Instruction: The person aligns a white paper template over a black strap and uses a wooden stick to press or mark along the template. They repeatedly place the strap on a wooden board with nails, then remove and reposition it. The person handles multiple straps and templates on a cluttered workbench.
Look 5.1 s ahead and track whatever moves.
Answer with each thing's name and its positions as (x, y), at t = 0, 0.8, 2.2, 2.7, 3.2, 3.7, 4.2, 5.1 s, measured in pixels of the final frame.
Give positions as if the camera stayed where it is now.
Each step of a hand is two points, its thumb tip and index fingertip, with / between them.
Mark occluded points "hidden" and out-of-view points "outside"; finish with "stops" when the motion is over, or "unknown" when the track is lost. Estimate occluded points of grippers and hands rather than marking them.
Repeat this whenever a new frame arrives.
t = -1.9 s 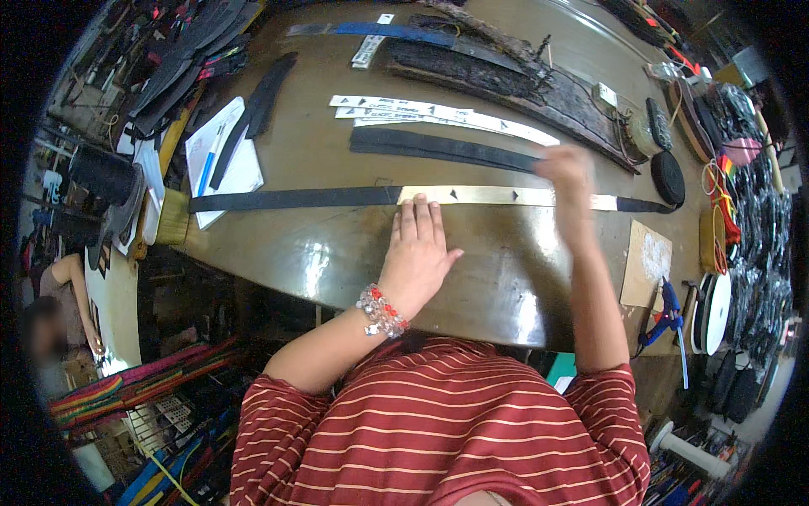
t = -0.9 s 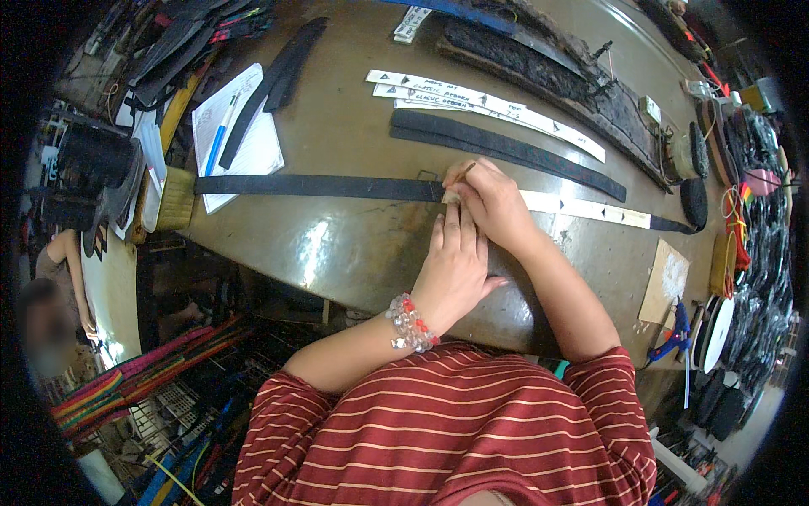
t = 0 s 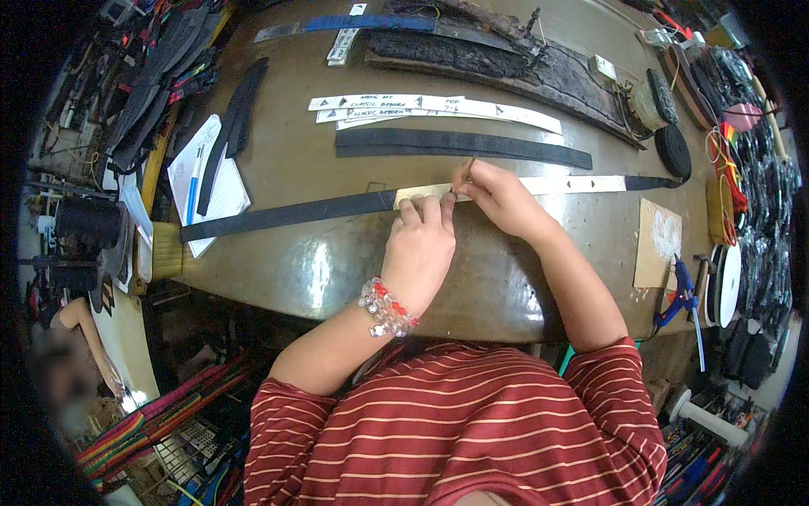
thin wooden stick: (466, 172) (539, 157) (570, 157) (565, 164) (598, 159) (590, 161) (659, 152) (616, 162)
cream template strip with triangle cutouts: (523, 186) (513, 185) (501, 186) (493, 185) (508, 181) (502, 182) (508, 178) (524, 180)
left hand: (431, 229)/(443, 195) (459, 213)/(474, 190) (523, 197)/(544, 178) (524, 196)/(537, 178) (554, 193)/(566, 179) (553, 191)/(572, 176) (553, 189)/(566, 176) (586, 188)/(594, 177)
right hand: (461, 188)/(462, 183) (526, 170)/(530, 166) (564, 178)/(566, 174) (567, 175)/(569, 171) (587, 173)/(590, 169) (588, 176)/(589, 171) (637, 156)/(637, 151) (614, 176)/(617, 171)

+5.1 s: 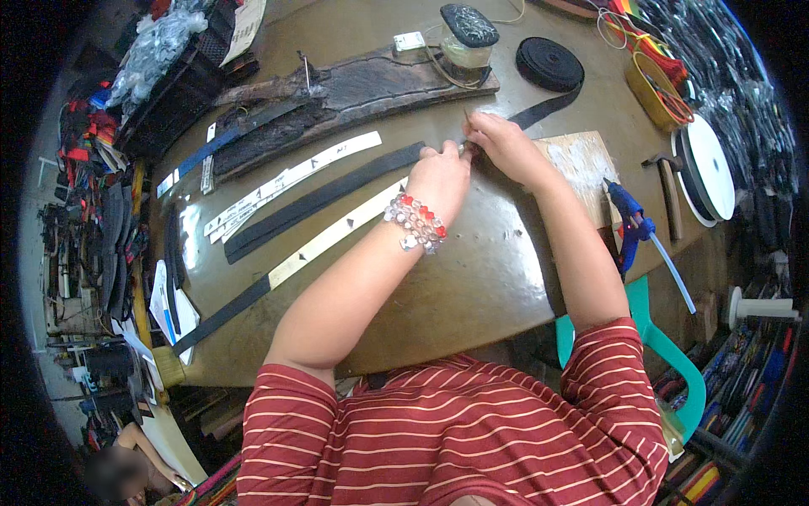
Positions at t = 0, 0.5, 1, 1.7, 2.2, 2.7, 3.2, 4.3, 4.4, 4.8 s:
thin wooden stick: (469, 125) (474, 125) (472, 115) (428, 156) (485, 129) (443, 178) (395, 237) stops
cream template strip with triangle cutouts: (383, 202) (384, 201) (366, 209) (363, 216) (332, 245) (257, 184) (293, 259) (321, 317) hidden hidden
white template strip labelled TOP: (291, 176) (291, 176) (291, 176) (291, 176) (291, 176) (291, 176) (291, 176) (313, 305) (317, 311) (315, 312)
left hand: (453, 171)/(461, 153) (450, 173)/(461, 152) (423, 171)/(425, 160) (424, 178)/(421, 164) (336, 256)/(332, 235) (239, 206)/(244, 197) (281, 289)/(278, 271) (260, 330)/(259, 321) (270, 334)/(268, 325) (407, 294)/(404, 284)
right hand: (475, 140)/(476, 133) (476, 141)/(476, 135) (457, 132)/(459, 128) (434, 168)/(429, 157) (477, 130)/(470, 116) (445, 220)/(444, 212) (381, 261)/(373, 237) (431, 277)/(419, 266) (443, 276)/(432, 267) (466, 276)/(457, 269)

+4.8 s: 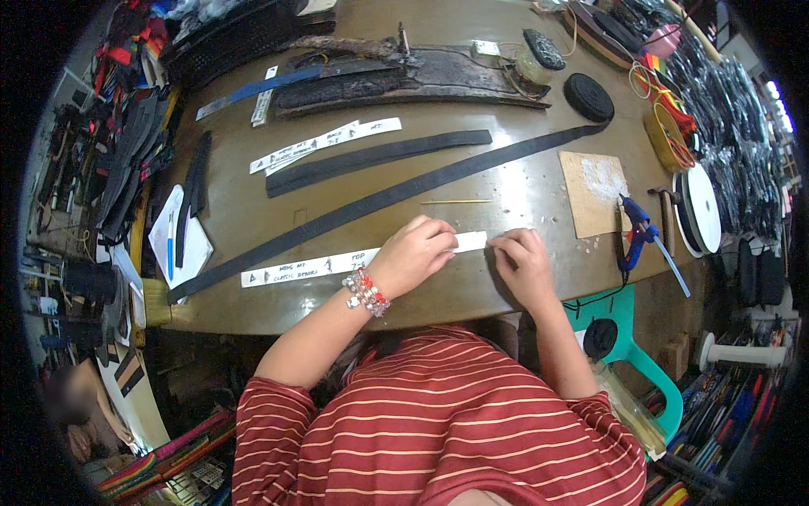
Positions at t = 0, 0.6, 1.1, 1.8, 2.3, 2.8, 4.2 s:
bunch of white template strips: (325, 140) (321, 141) (372, 126) (425, 165) (406, 179) (368, 175) (382, 252)
left hand: (450, 258)/(451, 248) (364, 143)/(359, 133) (388, 142)/(385, 126) (440, 219)/(438, 180) (434, 217)/(427, 192) (425, 201)/(419, 188) (449, 253)/(447, 241)
right hand: (501, 253)/(496, 244) (511, 251)/(507, 242) (511, 232)/(523, 197) (418, 188)/(426, 174) (419, 205)/(428, 191) (433, 226)/(437, 208) (481, 243)/(475, 231)

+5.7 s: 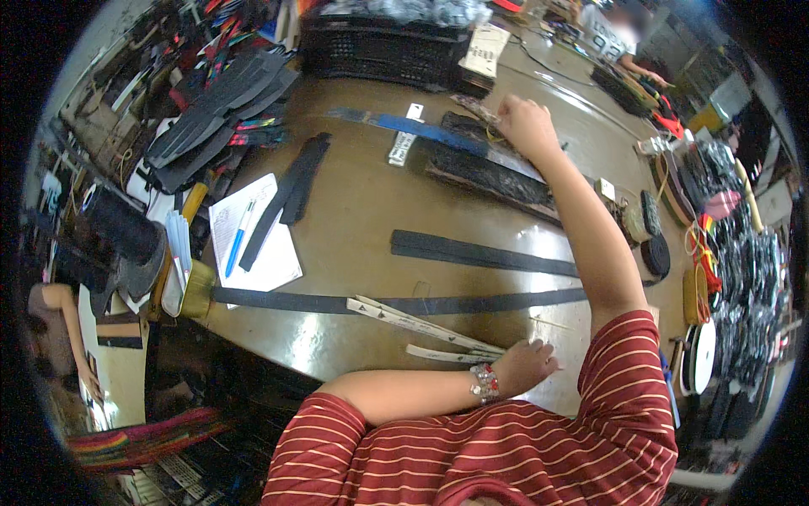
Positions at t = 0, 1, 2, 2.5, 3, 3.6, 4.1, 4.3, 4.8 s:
bunch of white template strips: (436, 334) (529, 347) (528, 315) (532, 316) (527, 310) (546, 297) outside outside (652, 435)
yellow rubber band: (496, 126) (567, 373) (620, 356) (607, 314) hidden hidden hidden hidden hidden
left hand: (544, 370)/(544, 365) (579, 358)/(579, 347) (582, 346)/(594, 339) (592, 320)/(594, 310) (582, 311)/(587, 302) (554, 298)/(560, 289) outside outside (619, 460)/(632, 432)
right hand: (504, 121)/(503, 113) (553, 418)/(552, 405) (613, 374)/(623, 320) (605, 393)/(604, 345) (634, 398)/(627, 369) (584, 419)/(577, 411) unknown

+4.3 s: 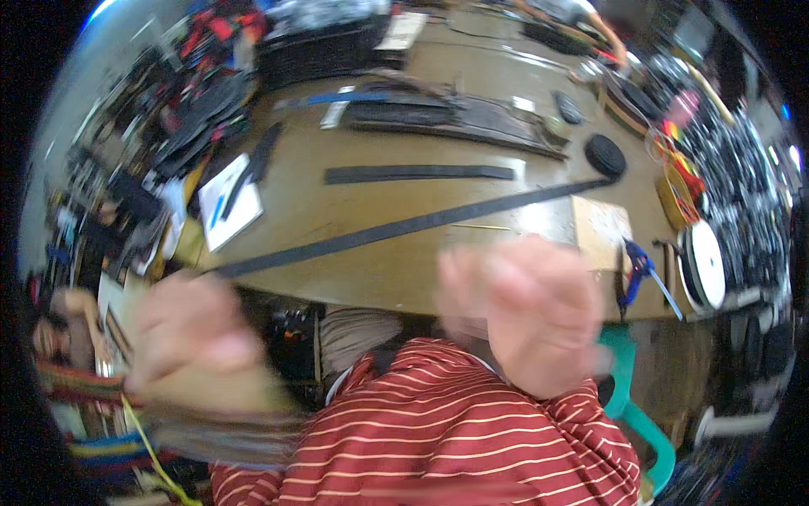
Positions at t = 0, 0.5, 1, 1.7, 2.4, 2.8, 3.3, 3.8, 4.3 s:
bunch of white template strips: (215, 411) (505, 198) (510, 269) (449, 258) (408, 263) (408, 258) (394, 195) (463, 207) (499, 214)
red rubber band: hidden hidden hidden hidden hidden hidden (281, 77) (397, 174) (468, 186)
left hand: (268, 349)/(247, 328) (473, 242)/(470, 197) (333, 312)/(344, 311) unknown
right hand: (553, 383)/(496, 340) (485, 245)/(477, 230) (494, 260)/(494, 261) (454, 269)/(453, 281) (421, 277)/(422, 283) (417, 270)/(424, 280) (394, 207)/(393, 219) (462, 218)/(457, 224) (477, 202)/(480, 204)

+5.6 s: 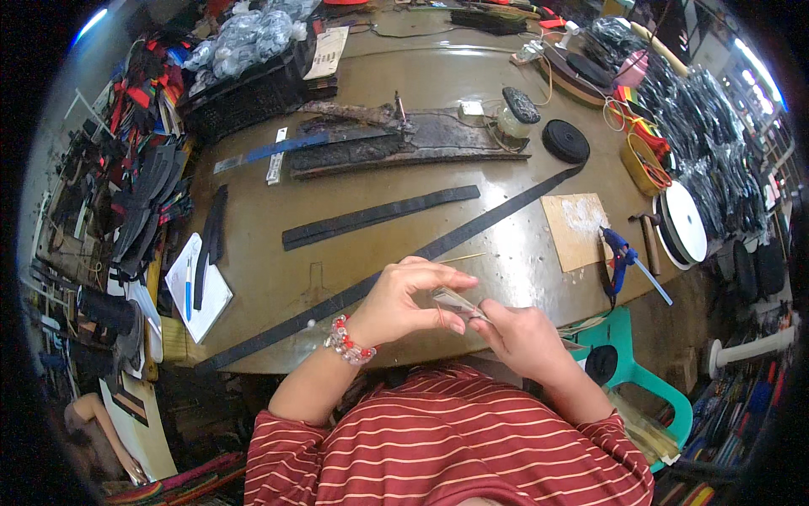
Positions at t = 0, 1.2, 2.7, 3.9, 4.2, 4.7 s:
bunch of white template strips: (468, 309) (470, 323) (654, 448) (649, 470) (662, 491) (666, 484)
left hand: (460, 334)/(466, 277) (461, 314)/(467, 290) (479, 301)/(494, 286) (482, 306)/(493, 292) stops
right hand: (471, 325)/(488, 320) (468, 340)/(481, 332) (655, 463)/(659, 455) (649, 482)/(627, 489) (654, 476)/(658, 480) (665, 474)/(666, 473)

